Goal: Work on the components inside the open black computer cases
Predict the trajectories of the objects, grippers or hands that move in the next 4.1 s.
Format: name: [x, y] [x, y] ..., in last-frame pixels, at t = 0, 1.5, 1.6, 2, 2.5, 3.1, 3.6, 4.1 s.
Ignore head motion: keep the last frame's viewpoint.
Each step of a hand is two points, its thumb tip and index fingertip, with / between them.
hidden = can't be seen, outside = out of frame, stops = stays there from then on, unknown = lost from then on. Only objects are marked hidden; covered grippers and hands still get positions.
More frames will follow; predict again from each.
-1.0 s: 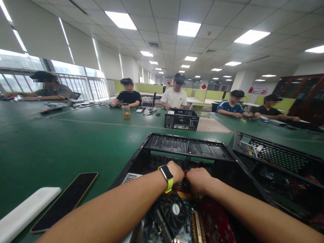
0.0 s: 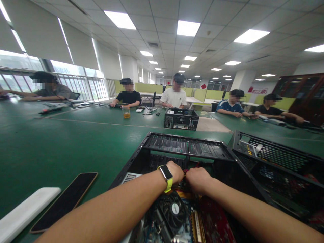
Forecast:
right hand: [193, 188]/[190, 182] [192, 187]/[191, 182] [192, 187]/[190, 182] [193, 191]/[191, 183] [191, 194]/[190, 182] stops

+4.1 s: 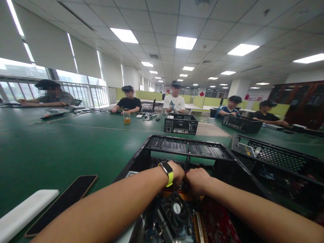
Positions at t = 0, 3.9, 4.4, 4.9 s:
right hand: [191, 194]/[190, 184] [198, 195]/[192, 185] [196, 193]/[191, 184] [197, 196]/[192, 184]

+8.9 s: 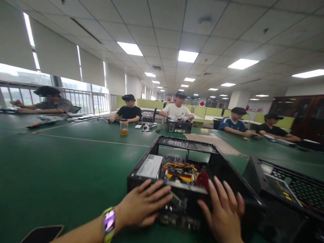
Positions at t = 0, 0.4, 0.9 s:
open black computer case with red card: [186, 181] [189, 136] [189, 136]
open black computer case with mesh panel: [291, 197] [291, 197] outside
left hand: [161, 210]/[174, 196] [197, 209]/[195, 188] [184, 219]/[183, 208]
right hand: [207, 197]/[211, 177] [235, 171]/[239, 164] [276, 203]/[281, 199]

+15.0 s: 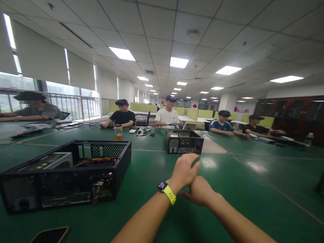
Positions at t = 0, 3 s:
left hand: [197, 166]/[197, 160] outside

